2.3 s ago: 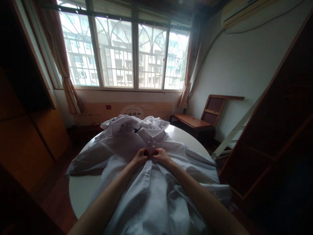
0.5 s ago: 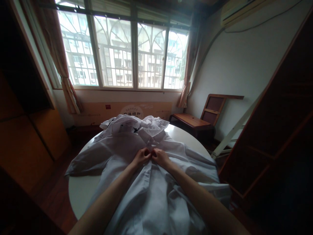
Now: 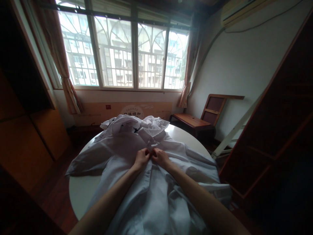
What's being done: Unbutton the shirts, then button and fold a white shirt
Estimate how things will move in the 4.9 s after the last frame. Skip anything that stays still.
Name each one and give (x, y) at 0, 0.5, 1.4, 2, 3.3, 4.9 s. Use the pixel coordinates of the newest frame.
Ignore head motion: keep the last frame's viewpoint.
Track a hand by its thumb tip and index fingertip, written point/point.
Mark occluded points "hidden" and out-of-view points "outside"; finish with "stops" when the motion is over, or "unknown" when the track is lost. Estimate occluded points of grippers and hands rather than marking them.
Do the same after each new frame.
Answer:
white button-up shirt: (151, 176) (151, 177) (151, 176) (151, 176) (151, 173) (149, 153)
right hand: (152, 156)/(152, 155) (152, 154)/(152, 154) (152, 154)/(153, 154) (152, 154)/(153, 154) (152, 138)/(152, 136) (156, 136)/(158, 133)

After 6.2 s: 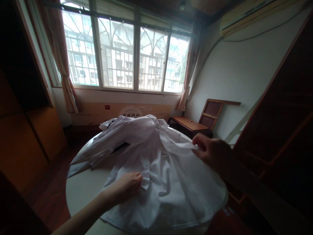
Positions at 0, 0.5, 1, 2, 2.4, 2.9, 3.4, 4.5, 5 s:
left hand: (138, 187)/(141, 189) (146, 193)/(142, 195) (153, 154)/(155, 152) (156, 146)/(156, 146) (157, 146)/(157, 147) (156, 146)/(156, 147) (155, 146)/(156, 147) (156, 147)/(157, 147) (158, 146)/(157, 148)
right hand: (188, 150)/(191, 153) (157, 196)/(169, 203) (154, 143)/(160, 144) (159, 145)/(159, 146) stops

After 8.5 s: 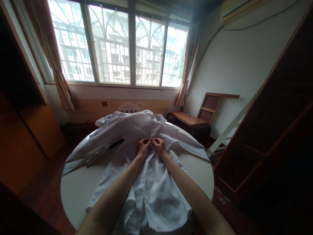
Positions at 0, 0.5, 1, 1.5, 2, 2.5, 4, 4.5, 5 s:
left hand: (151, 141)/(151, 141) (150, 142)/(150, 141) (151, 142)/(151, 143) (152, 142)/(151, 143) (151, 143)/(151, 141) (151, 142)/(151, 140) (145, 137)/(145, 135) (150, 154)/(150, 152) (152, 157)/(151, 157)
right hand: (153, 141)/(152, 141) (153, 141)/(152, 141) (153, 141)/(153, 142) (154, 142)/(153, 142) (153, 142)/(153, 142) (154, 142)/(153, 142) (193, 149)/(194, 152) (155, 150)/(156, 151) (154, 155)/(155, 155)

